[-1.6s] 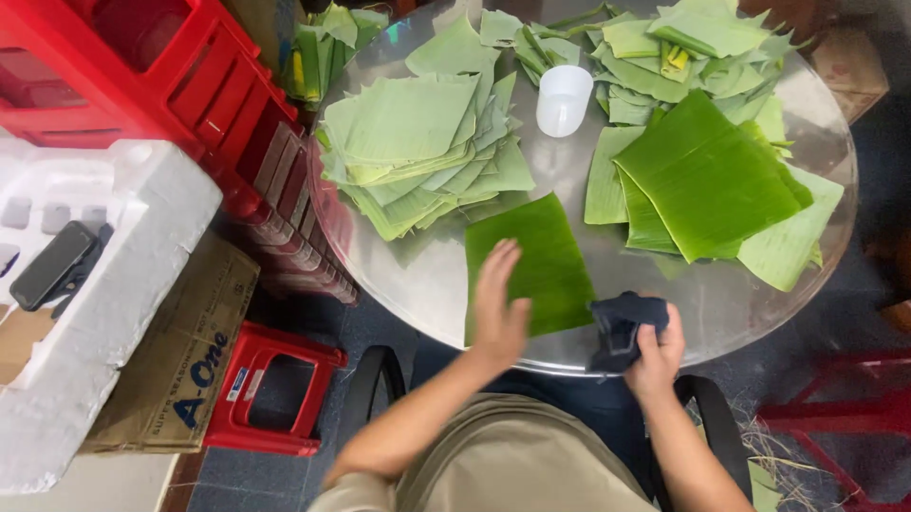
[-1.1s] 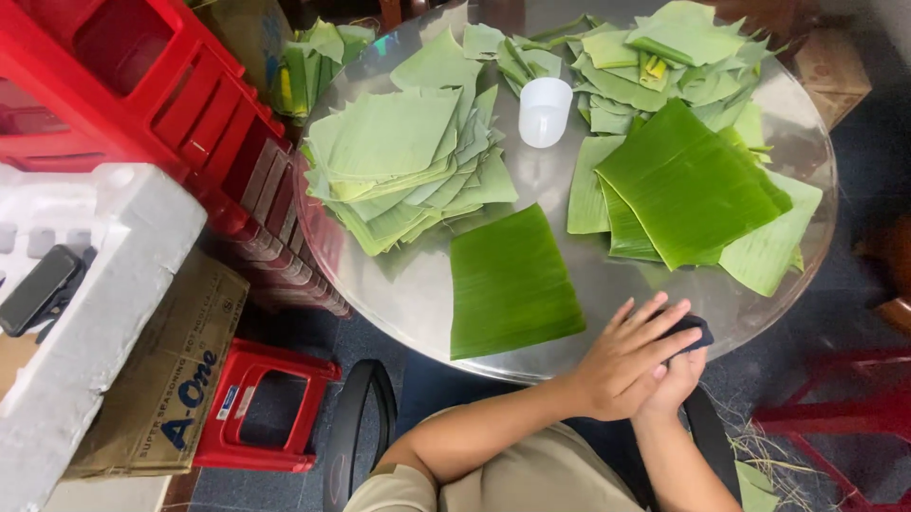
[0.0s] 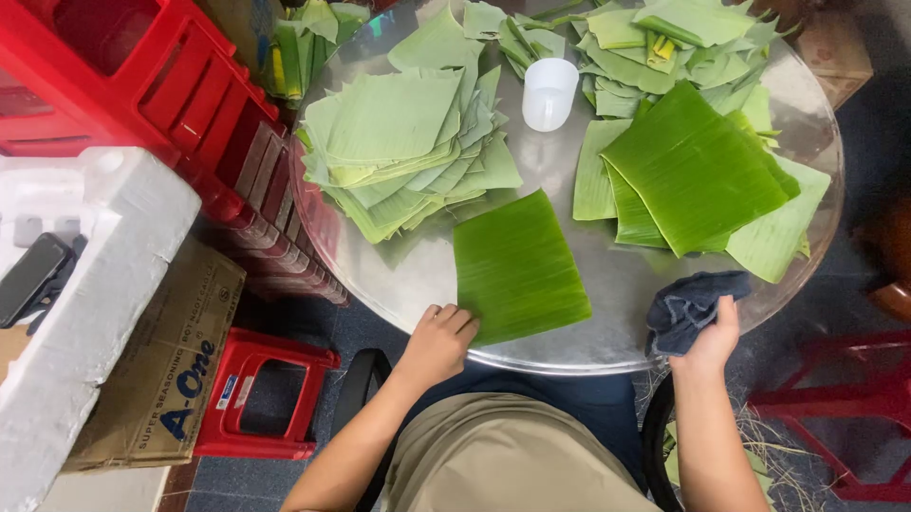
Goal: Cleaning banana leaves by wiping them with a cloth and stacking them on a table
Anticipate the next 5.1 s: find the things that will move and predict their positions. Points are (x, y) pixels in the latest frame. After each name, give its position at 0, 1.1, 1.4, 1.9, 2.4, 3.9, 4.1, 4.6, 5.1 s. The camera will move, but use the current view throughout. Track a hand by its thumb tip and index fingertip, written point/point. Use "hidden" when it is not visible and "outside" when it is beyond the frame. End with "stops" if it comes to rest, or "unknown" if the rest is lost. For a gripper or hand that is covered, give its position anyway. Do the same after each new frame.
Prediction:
dark blue cloth: (689, 309) (684, 309) (682, 309) (681, 307) (701, 301) (471, 234) (478, 240) (524, 288) (546, 293)
square banana leaf piece: (520, 267) (523, 257) (525, 244) (528, 240) (604, 243) (545, 249) (546, 252) (530, 245) (518, 246)
left hand: (471, 337)/(477, 327) (510, 312)/(509, 313) (502, 278)/(502, 276) (510, 265)/(507, 274) (527, 171)/(539, 173) (436, 257)/(440, 256) (431, 262)/(434, 250) (453, 259)/(440, 242) (476, 280)/(435, 226)
right hand: (726, 282)/(713, 287) (713, 284)/(703, 289) (713, 286)/(703, 286) (712, 286)/(705, 283) (723, 277)/(716, 273) (463, 245)/(447, 238) (473, 254)/(453, 245) (518, 308)/(499, 300) (548, 282)/(521, 274)

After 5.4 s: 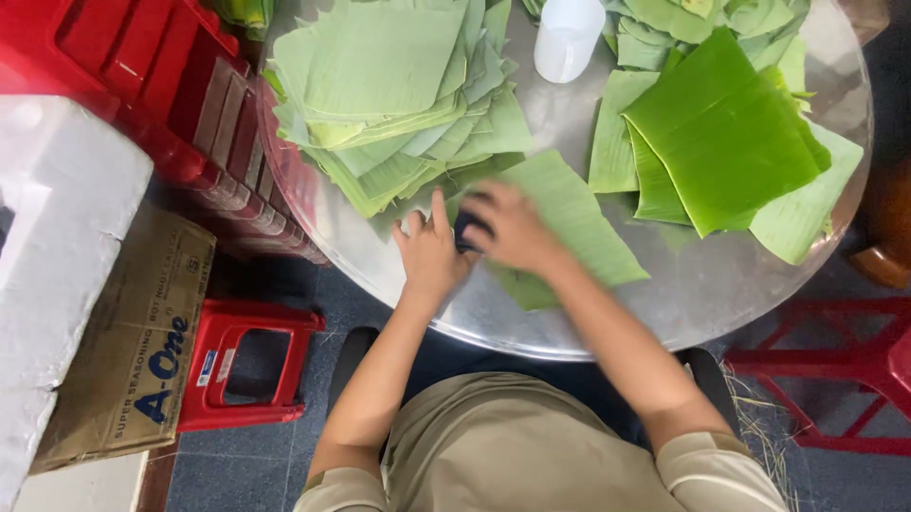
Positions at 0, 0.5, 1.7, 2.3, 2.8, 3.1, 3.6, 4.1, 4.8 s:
dark blue cloth: (473, 228) (501, 195) (502, 205) (523, 246) (531, 288) (589, 266) (531, 218) (598, 243) (765, 346)
square banana leaf piece: (555, 230) (545, 236) (549, 234) (543, 225) (544, 225) (527, 225) (531, 231) (530, 230) (588, 179)
left hand: (472, 259)/(435, 193) (481, 258)/(437, 181) (481, 261)/(433, 182) (481, 261)/(437, 182) (480, 258)/(442, 184) (519, 303)/(523, 289) (527, 329)/(534, 318) (524, 315)/(533, 310) (598, 99)/(615, 89)
right hand: (465, 231)/(461, 204) (493, 192)/(483, 187) (482, 203)/(475, 191) (508, 252)/(496, 240) (514, 298)/(502, 284) (583, 271)/(582, 253) (517, 218)/(509, 210) (585, 246)/(584, 226) (777, 320)/(776, 309)

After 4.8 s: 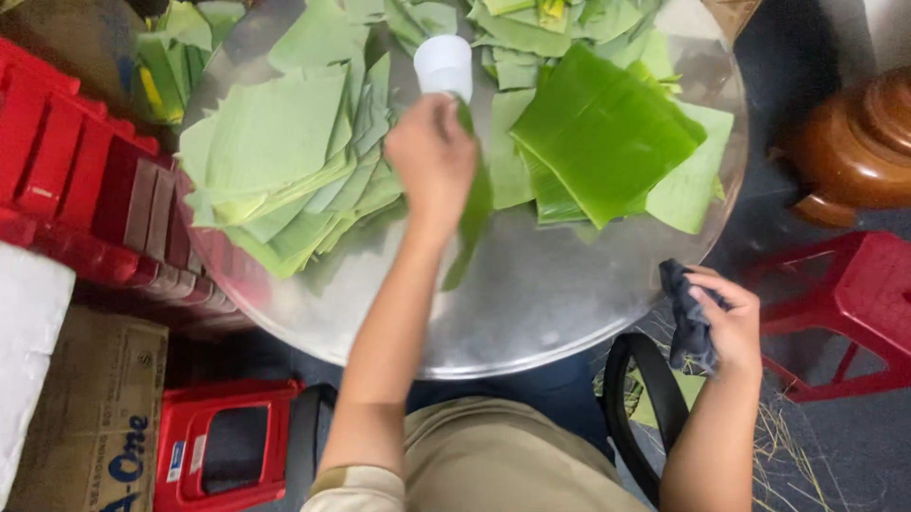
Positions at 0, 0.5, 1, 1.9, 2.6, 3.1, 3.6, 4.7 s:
dark blue cloth: (688, 316) (674, 315) (640, 314) (609, 318) (540, 343) (532, 333) (465, 291) (415, 301)
square banana leaf piece: (471, 199) (607, 111) (599, 112) stops
square banana leaf piece: (276, 129) (276, 129) (276, 120) (277, 132) (417, 298) (417, 298) (437, 290) (470, 275)
left hand: (451, 129)/(464, 118) (665, 143)/(658, 141) (356, 117)/(334, 133) (343, 197)/(342, 176) (516, 359)/(498, 280) (506, 365)/(508, 302) (409, 349)/(413, 336) (360, 335)/(362, 316)
right hand: (691, 289)/(688, 278) (672, 294)/(667, 284) (634, 297)/(630, 284) (607, 297)/(604, 287) (546, 327)/(545, 310) (540, 313)/(548, 311) (454, 281)/(456, 276) (395, 311)/(386, 318)

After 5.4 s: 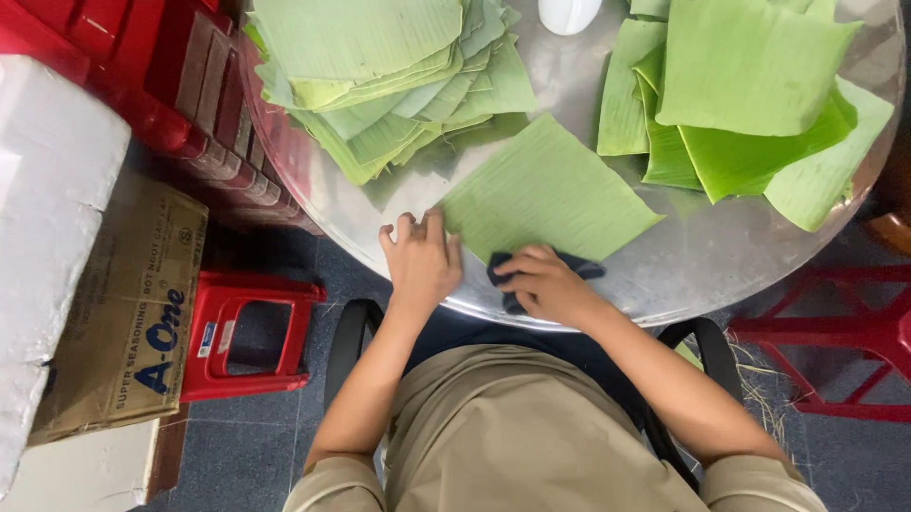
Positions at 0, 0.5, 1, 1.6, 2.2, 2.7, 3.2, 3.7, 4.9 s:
dark blue cloth: (530, 276) (539, 254) (541, 177) (565, 160) (571, 160) (562, 165) (503, 196) (534, 269) (637, 220)
square banana leaf piece: (547, 206) (548, 214) (547, 231) (542, 235) (539, 237) (540, 239) (553, 232) (553, 228) (545, 232)
left hand: (456, 240)/(439, 211) (496, 276)/(433, 195) (494, 279)/(425, 198) (489, 280)/(422, 200) (490, 281)/(421, 199) (488, 281)/(425, 199) (487, 279)/(429, 196) (487, 284)/(441, 205) (522, 335)/(522, 305)
right hand: (516, 284)/(502, 292) (530, 254)/(517, 256) (529, 178)/(521, 173) (546, 157)/(543, 149) (550, 157)/(549, 146) (540, 164)/(536, 157) (491, 200)/(481, 191) (525, 276)/(510, 268) (637, 223)/(631, 212)

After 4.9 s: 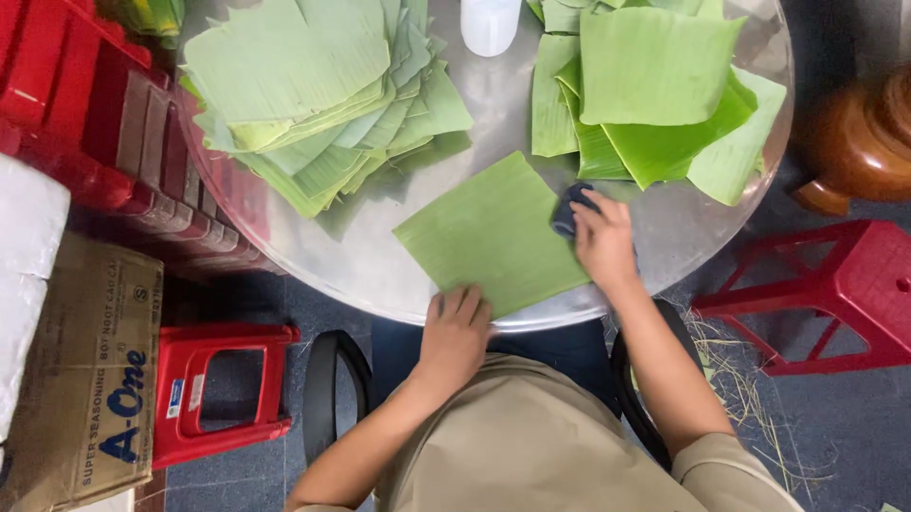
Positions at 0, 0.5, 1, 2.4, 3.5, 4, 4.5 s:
dark blue cloth: (581, 213) (702, 216) (425, 250) (645, 301) (613, 301) (641, 298) (579, 271)
square banana leaf piece: (498, 236) (521, 251) (478, 218) (516, 202) (663, 71) stops
torn banana leaf piece: (288, 60) (288, 60) (288, 60) (288, 60) (284, 54) (449, 156) (481, 228)
left hand: (492, 338)/(488, 308) (409, 225)/(415, 221) (384, 252)/(386, 250) (450, 222)/(463, 206) (355, 68)/(354, 66) (488, 259)/(495, 246) (410, 280)/(398, 270)
right hand: (581, 216)/(574, 207) (661, 204)/(660, 200) (406, 251)/(398, 249) (628, 284)/(613, 279) (610, 280)/(590, 276) (651, 263)/(639, 254) (574, 252)/(570, 243)

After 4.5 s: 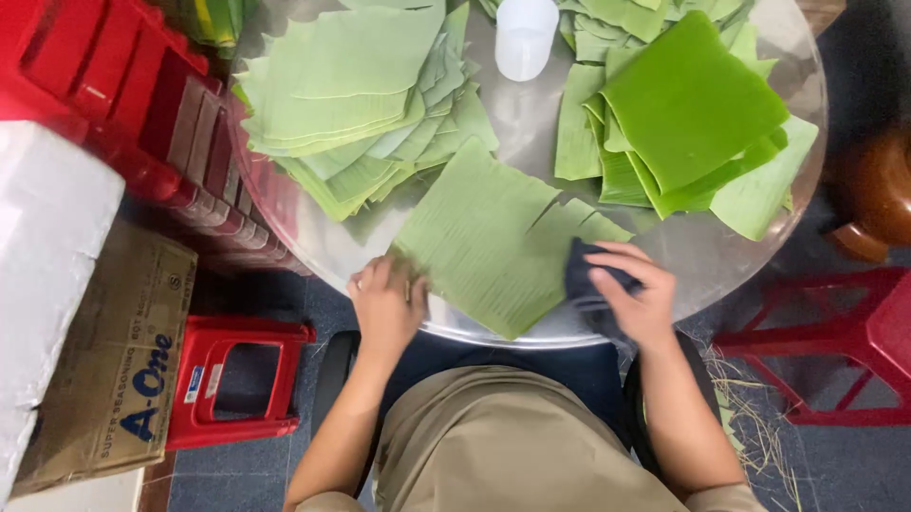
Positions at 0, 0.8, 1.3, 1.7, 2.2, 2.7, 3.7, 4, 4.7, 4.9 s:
dark blue cloth: (595, 289) (414, 253) (455, 212) (441, 219) (502, 169) (483, 205) (449, 228) (456, 218) (492, 240) (481, 295)
left hand: (428, 284)/(417, 274) (396, 290)/(390, 277) (391, 284)/(390, 270) (388, 283)/(389, 270) (382, 295)/(390, 270) (424, 290)/(389, 268) (427, 297)/(395, 277) stops
right hand: (592, 270)/(588, 261) (391, 264)/(394, 261) (439, 211)/(427, 207) (420, 215)/(417, 210) (477, 166)/(477, 159) (469, 204)/(463, 197) (433, 224)/(428, 213) (440, 216)/(428, 212) (464, 244)/(459, 234) (465, 302)/(452, 303)

